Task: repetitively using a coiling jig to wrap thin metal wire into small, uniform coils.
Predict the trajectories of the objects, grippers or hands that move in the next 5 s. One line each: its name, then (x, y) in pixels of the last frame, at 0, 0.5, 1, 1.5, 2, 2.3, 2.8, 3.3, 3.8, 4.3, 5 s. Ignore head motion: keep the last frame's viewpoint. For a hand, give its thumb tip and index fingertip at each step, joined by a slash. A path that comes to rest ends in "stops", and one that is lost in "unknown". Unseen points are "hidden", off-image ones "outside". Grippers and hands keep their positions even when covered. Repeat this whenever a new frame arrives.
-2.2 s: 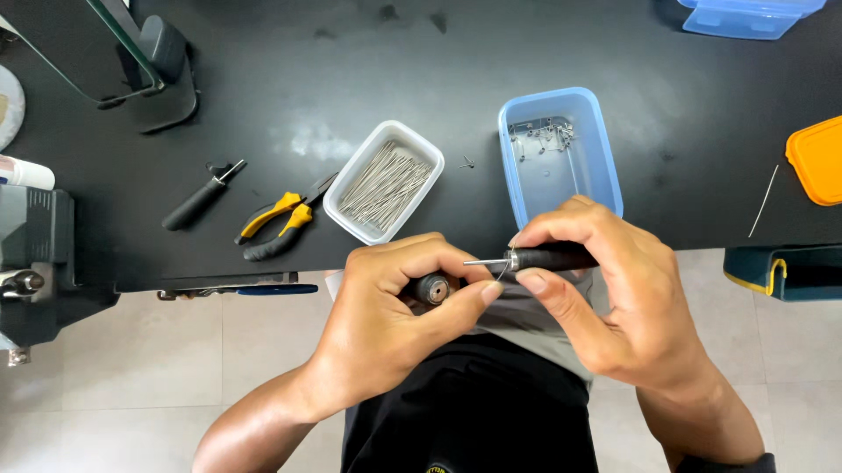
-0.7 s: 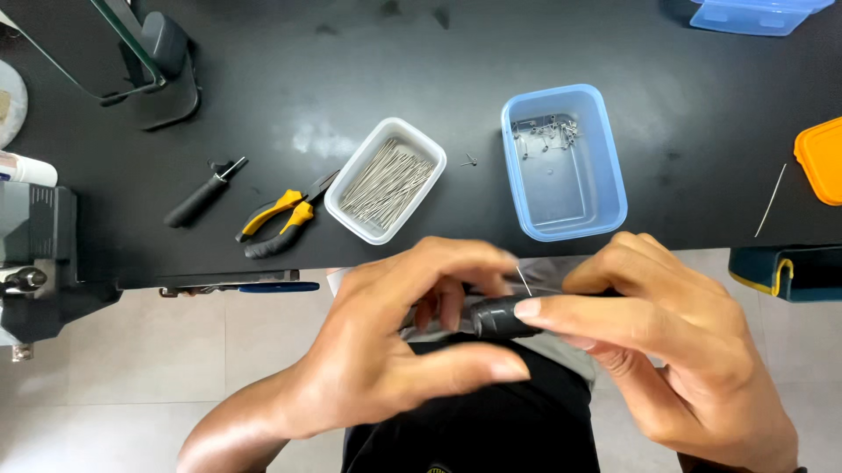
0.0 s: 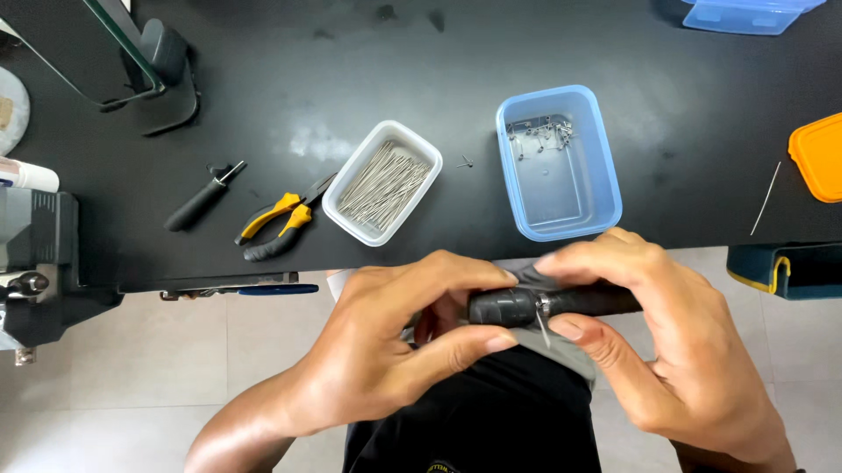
black-handled mandrel with thin steel rod: (579, 302) (580, 310) (587, 266) (594, 212) (541, 240) (550, 262) (548, 282) (567, 289) (560, 297) (556, 296) (555, 308)
thick black cylindrical coiling sleeve: (503, 309) (500, 312) (464, 269) (362, 196) (422, 273) (430, 290) (481, 283) (499, 291) (492, 302) (485, 303) (495, 310)
thin metal wire: (543, 328) (538, 328) (529, 276) hidden hidden hidden hidden hidden hidden hidden hidden
thin metal wire: hidden hidden hidden hidden (500, 253) (508, 276) (509, 292) (538, 300) (515, 253) (520, 299) (525, 315)
left hand: (504, 337)/(507, 298) (517, 344)/(529, 294) (475, 281)/(479, 255) (380, 173)/(372, 186) (488, 271)/(476, 278) (498, 296)/(484, 305) (491, 308)/(512, 231) (493, 313)/(505, 272) (486, 306)/(474, 305) (484, 312)/(479, 303) (504, 341)/(500, 291)
right hand: (565, 321)/(553, 269) (567, 326)/(569, 289) (575, 278)/(571, 251) (576, 212)/(579, 201) (528, 252)/(530, 225) (544, 274)/(536, 247) (511, 297)/(546, 263) (544, 306)/(537, 246) (548, 314)/(525, 284) (547, 315)/(521, 279) (556, 317)/(509, 285)

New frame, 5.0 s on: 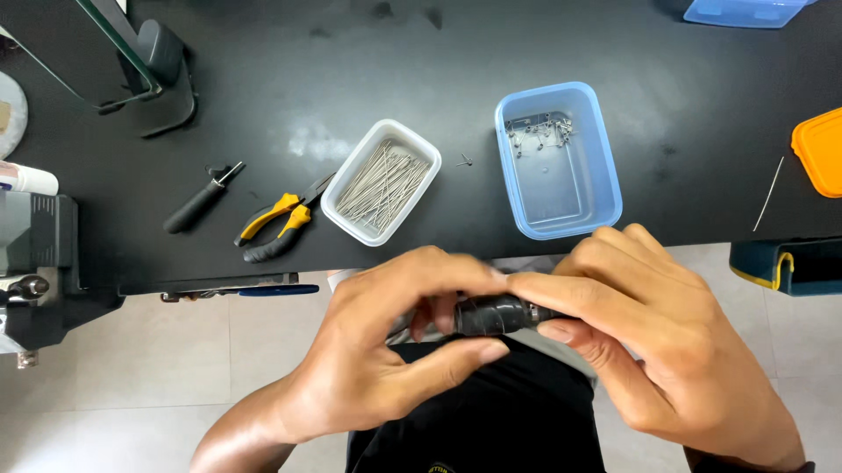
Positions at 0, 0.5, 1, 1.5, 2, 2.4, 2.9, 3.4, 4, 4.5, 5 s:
black-handled mandrel with thin steel rod: (553, 313) (568, 308) (573, 303) (572, 305) (572, 312) (572, 313) (578, 307) (578, 311) (613, 226) (554, 216) (543, 253)
thick black cylindrical coiling sleeve: (492, 315) (493, 312) (498, 304) (498, 307) (500, 307) (503, 311) (509, 312) (501, 314) (359, 200) (394, 256) (422, 285)
thin metal wire: (522, 320) (526, 330) (533, 309) (535, 329) (534, 333) (529, 333) (539, 326) (538, 313) hidden hidden hidden
thin metal wire: hidden hidden hidden hidden hidden hidden hidden hidden hidden (462, 216) (501, 266)
left hand: (501, 347)/(497, 297) (502, 338)/(515, 286) (503, 328)/(497, 295) (496, 308)/(479, 319) (503, 310)/(477, 315) (497, 281)/(474, 341) (486, 306)/(512, 306) (470, 286)/(511, 334) (387, 198)/(365, 182) (445, 229)/(443, 238) (493, 282)/(480, 291)
right hand: (553, 322)/(506, 290) (555, 326)/(548, 287) (555, 324)/(553, 283) (556, 327)/(547, 282) (556, 325)/(544, 297) (560, 324)/(550, 303) (566, 328)/(572, 279) (572, 324)/(556, 299) (593, 226)/(601, 213) (535, 230)/(548, 200) (526, 269)/(529, 238)

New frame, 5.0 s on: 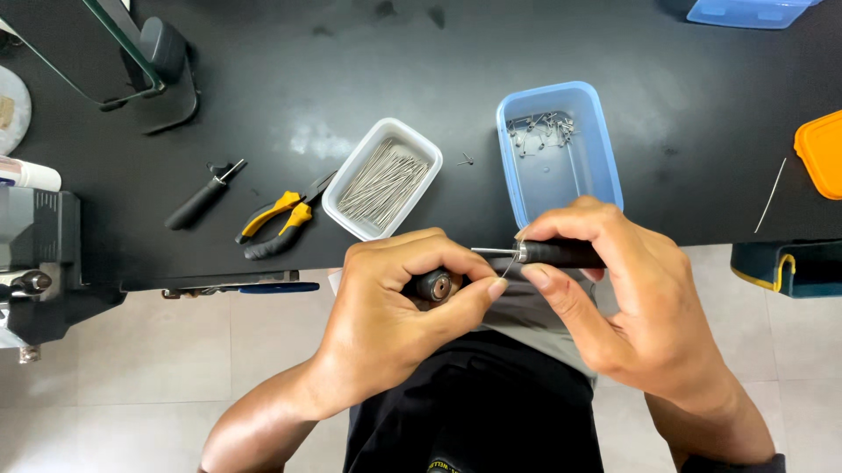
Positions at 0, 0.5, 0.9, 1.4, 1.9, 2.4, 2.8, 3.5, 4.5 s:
black-handled mandrel with thin steel rod: (550, 254) (562, 274) (580, 294) (567, 301) (572, 303) (570, 295) (567, 292) (576, 283) (544, 220)
thick black cylindrical coiling sleeve: (429, 285) (453, 300) (515, 292) (502, 299) (519, 302) (500, 300) (503, 298) (501, 288) (392, 271)
thin metal wire: (508, 267) (522, 283) (536, 270) (537, 354) (538, 340) (530, 315) (532, 313) (533, 295) hidden
left hand: (500, 282)/(487, 291) (505, 300)/(504, 282) (493, 295)/(494, 225) (490, 306)/(516, 296) (506, 328)/(516, 287) (510, 328)/(508, 270) (508, 319)/(513, 284) (513, 315)/(526, 272) (465, 257)/(457, 270)
right hand: (533, 269)/(537, 239) (519, 292)/(544, 263) (538, 307)/(568, 277) (552, 310)/(506, 269) (567, 312)/(516, 270) (562, 303)/(511, 265) (560, 303)/(516, 256) (570, 299)/(557, 279) (528, 235)/(534, 204)

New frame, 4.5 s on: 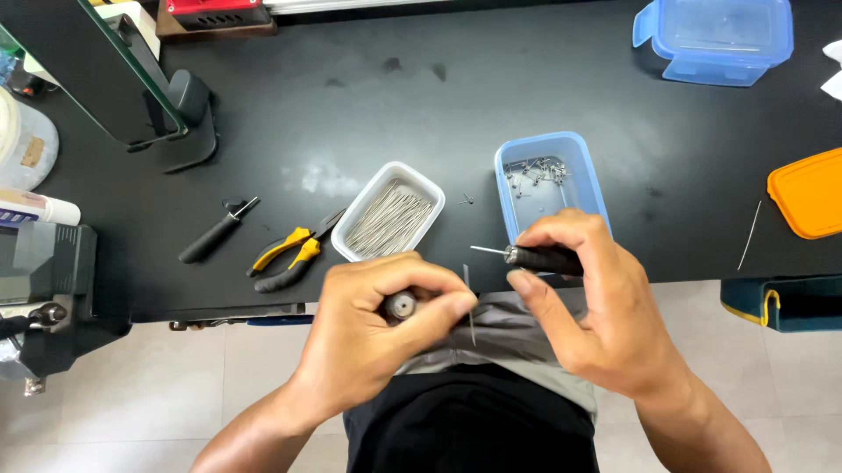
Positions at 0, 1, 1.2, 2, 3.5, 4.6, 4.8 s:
black-handled mandrel with thin steel rod: (541, 259) (566, 304) (566, 302) (573, 300) (576, 336) (628, 253) (622, 257)
thick black cylindrical coiling sleeve: (399, 306) (472, 321) (477, 308) (507, 298) (516, 341) hidden hidden
thin metal wire: (470, 305) (520, 310) (521, 310) (555, 314) (545, 343) hidden hidden
left hand: (467, 294)/(460, 306) (496, 313)/(494, 283) (496, 322)/(496, 272) (504, 317)/(514, 285) (512, 361)/(525, 312) (455, 216)/(458, 207) (444, 197)/(448, 215)
right hand: (525, 273)/(531, 244) (519, 322)/(552, 289) (525, 317)/(553, 288) (546, 318)/(546, 273) (571, 347)/(531, 292) (608, 255)/(616, 239) (600, 263)/(608, 246)

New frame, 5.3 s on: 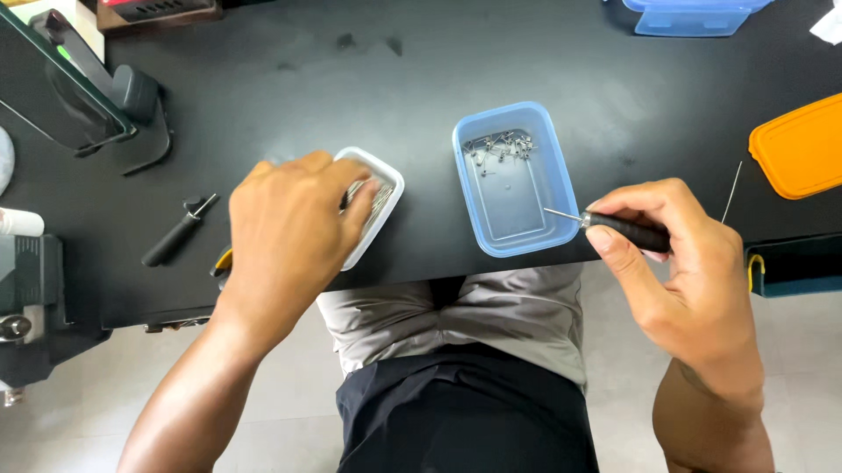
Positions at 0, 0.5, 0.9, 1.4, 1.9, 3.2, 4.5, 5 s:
black-handled mandrel with thin steel rod: (617, 229) (535, 229) (509, 237) (496, 267) (516, 279) (532, 294) (521, 331) (536, 318)
thick black cylindrical coiling sleeve: hidden hidden hidden (390, 284) (428, 286) (454, 308) (451, 330) (455, 330)
thin metal wire: hidden hidden hidden (448, 314) (469, 292) (507, 346) (483, 310) (493, 338)
left hand: (376, 184)/(358, 193) (351, 197)/(346, 217) (364, 209)/(360, 221) (458, 286)/(448, 303) (447, 301)/(458, 243) (459, 332)/(465, 287) (454, 338)/(457, 360) (463, 349)/(474, 305)
right hand: (595, 235)/(599, 215) (519, 235)/(517, 217) (496, 244)/(495, 221) (487, 283)/(481, 255) (471, 294)/(501, 267) (519, 312)/(498, 267) (535, 337)/(498, 323) (530, 333)/(519, 303)

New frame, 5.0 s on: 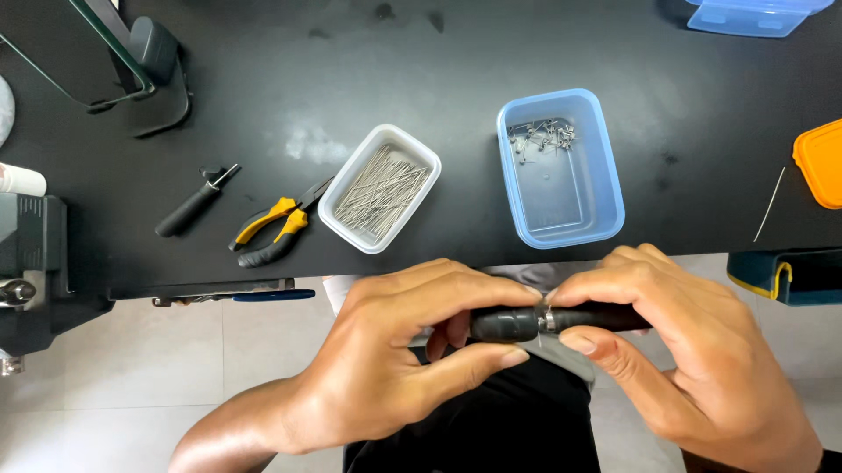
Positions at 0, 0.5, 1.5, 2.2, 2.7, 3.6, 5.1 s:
black-handled mandrel with thin steel rod: (581, 317) (610, 236) (557, 283) (586, 299) (581, 306) (570, 322) (626, 215)
thick black cylindrical coiling sleeve: (505, 325) (365, 202) (467, 285) (516, 299) (514, 335) (498, 343) (357, 201)
thin metal wire: hidden hidden (508, 292) (553, 233) (531, 277) (529, 297) hidden
left hand: (513, 346)/(528, 300) (383, 190)/(368, 195) (489, 308)/(503, 233) (519, 318)/(505, 296) (501, 325)/(482, 337) (494, 338)/(489, 342) (374, 196)/(358, 197)
right hand: (575, 331)/(561, 300) (589, 237)/(594, 222) (511, 296)/(546, 267) (549, 310)/(565, 272) (575, 342)/(549, 313) (580, 345)/(531, 328) (603, 224)/(611, 204)

